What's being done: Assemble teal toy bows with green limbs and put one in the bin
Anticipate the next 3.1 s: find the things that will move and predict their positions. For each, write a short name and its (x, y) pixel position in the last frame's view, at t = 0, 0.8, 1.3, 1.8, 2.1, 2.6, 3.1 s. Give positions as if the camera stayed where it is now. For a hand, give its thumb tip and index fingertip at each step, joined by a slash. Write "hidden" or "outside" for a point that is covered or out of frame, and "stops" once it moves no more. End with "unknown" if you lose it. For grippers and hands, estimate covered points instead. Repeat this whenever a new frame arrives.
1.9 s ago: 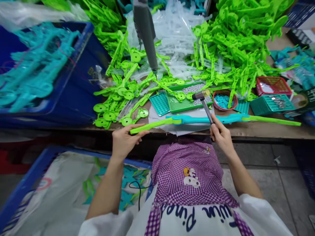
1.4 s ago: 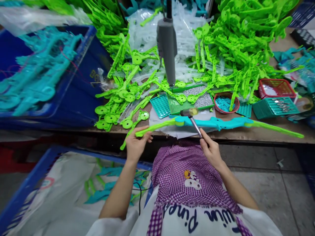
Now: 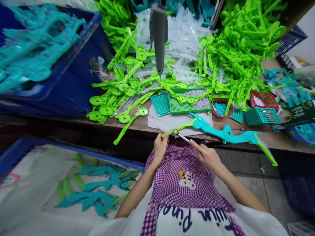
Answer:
teal toy bow with green limbs: (226, 134) (218, 128) (218, 127) (215, 122) (214, 123) (211, 128) (214, 127)
small hammer with black handle: (186, 140) (214, 118) (217, 120) stops
left hand: (168, 131)/(166, 138) (160, 122)/(154, 136) (162, 114)/(153, 124) (206, 125)/(206, 111) (214, 124)/(215, 119) (211, 126)/(211, 123) (207, 126)/(210, 123)
right hand: (197, 148)/(191, 139) (221, 121)/(218, 117) (225, 129)/(222, 118) (222, 127)/(225, 114) (221, 127)/(222, 117) (272, 143)/(268, 143) (276, 139)/(273, 137)

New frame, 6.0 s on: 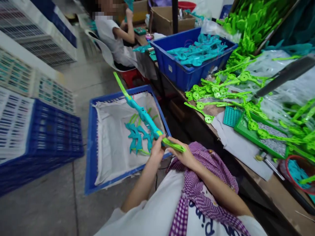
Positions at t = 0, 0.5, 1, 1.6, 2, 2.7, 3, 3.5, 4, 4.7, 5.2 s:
teal toy bow with green limbs: (145, 118) (159, 125) (159, 125) (159, 125) (159, 125) (159, 125) hidden hidden hidden hidden hidden
teal bow body shell with wired lights: hidden hidden hidden (192, 58) (208, 38) (244, 116) (258, 120) (257, 123) (255, 125) (260, 125) (259, 124)
left hand: (165, 134)/(161, 135) (127, 137)/(116, 139) (153, 116)/(142, 112) (196, 56)/(185, 51) (196, 56)/(188, 44) (229, 133)/(217, 132) (253, 135)/(243, 132) (252, 149)/(247, 141) (254, 148)/(246, 139) (247, 146)/(244, 140) (247, 146)/(245, 140)
right hand: (168, 152)/(167, 142) (177, 148)/(176, 144) (187, 152)/(183, 150) (221, 158)/(214, 156) (222, 155)/(214, 154) (246, 117)/(243, 118) (258, 116)/(258, 118) outside outside outside outside

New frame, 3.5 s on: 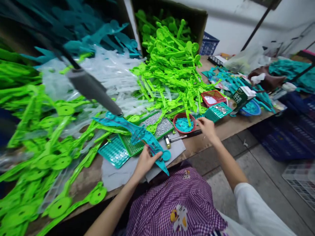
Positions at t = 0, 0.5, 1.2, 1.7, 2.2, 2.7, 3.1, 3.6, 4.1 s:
teal bow body shell with wired lights: (139, 134) (140, 137) (142, 132) (141, 132) (142, 132) (138, 136) (135, 151) (109, 154) (155, 128)
left hand: (162, 153)/(155, 149) (162, 151)/(153, 148) (158, 156)/(153, 151) (158, 156)/(154, 150) (158, 155)/(153, 150) (153, 160)/(149, 154) (147, 178)/(140, 170) (144, 169)/(135, 163) (161, 156)/(161, 146)
right hand: (197, 121)/(195, 123) (217, 110)/(216, 109) (218, 110)/(217, 110) (220, 107)/(217, 105) (215, 109)/(213, 109) (218, 113)/(216, 112) (216, 112)/(213, 113) (216, 114)/(215, 114) (179, 148)/(178, 149)

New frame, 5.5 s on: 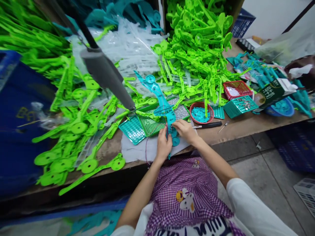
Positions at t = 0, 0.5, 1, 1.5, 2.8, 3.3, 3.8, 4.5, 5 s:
teal bow body shell with wired lights: (165, 110) (165, 110) (165, 109) (166, 110) (197, 147) (170, 142) (168, 143) (175, 142) (175, 141)
left hand: (169, 134)/(168, 125) (169, 134)/(168, 124) (169, 134)/(168, 125) (169, 134)/(168, 125) (177, 172)/(180, 163) (155, 158)/(155, 152) (185, 140)/(186, 136) (201, 142)/(200, 138) (198, 136)/(199, 134)
right hand: (174, 127)/(169, 127) (183, 122)/(179, 120) (173, 127)/(170, 127) (172, 127)/(170, 129) (201, 145)/(195, 138) (196, 141)/(191, 138) (205, 149)/(203, 146) (203, 138)/(201, 138) (204, 135)/(202, 134)

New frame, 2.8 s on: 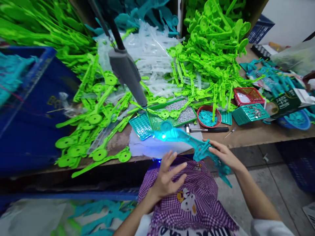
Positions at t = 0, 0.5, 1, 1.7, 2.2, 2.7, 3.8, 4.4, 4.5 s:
teal bow body shell with wired lights: (201, 149) (175, 142) (173, 142) (179, 142) (180, 141) (181, 141) (184, 143) (188, 140) (188, 141)
left hand: (180, 172)/(183, 163) (159, 155)/(160, 150) (190, 141)/(191, 137) (205, 146)/(205, 141) (204, 138)/(204, 137) (206, 139)/(205, 139) (153, 156)/(150, 152) (155, 149)/(152, 150) (153, 147)/(151, 149)
right hand: (206, 148)/(200, 141) (201, 143)/(196, 140) (209, 153)/(207, 150) (208, 141)/(205, 141) (210, 138)/(207, 137) (210, 140)/(208, 137) (185, 156)/(185, 164) (220, 136)/(217, 144) (222, 132)/(219, 139)

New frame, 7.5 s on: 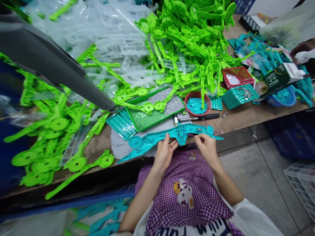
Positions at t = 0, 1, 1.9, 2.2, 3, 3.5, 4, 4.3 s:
teal bow body shell with wired lights: (181, 133) (183, 135) (181, 134) (180, 134) (183, 133) (167, 139) stops
left hand: (172, 131)/(171, 136) (176, 134)/(177, 137) (177, 136)/(178, 137) (178, 136)/(179, 136) (174, 134)/(174, 136) (148, 139)/(147, 139) (148, 140)/(146, 143) (148, 140)/(146, 144)
right hand: (195, 136)/(195, 143) (197, 135)/(196, 140) (191, 134)/(190, 136) (186, 135)/(186, 137) (186, 135)/(183, 131) (170, 136)/(168, 134) (172, 137)/(168, 136) (186, 119)/(184, 121)

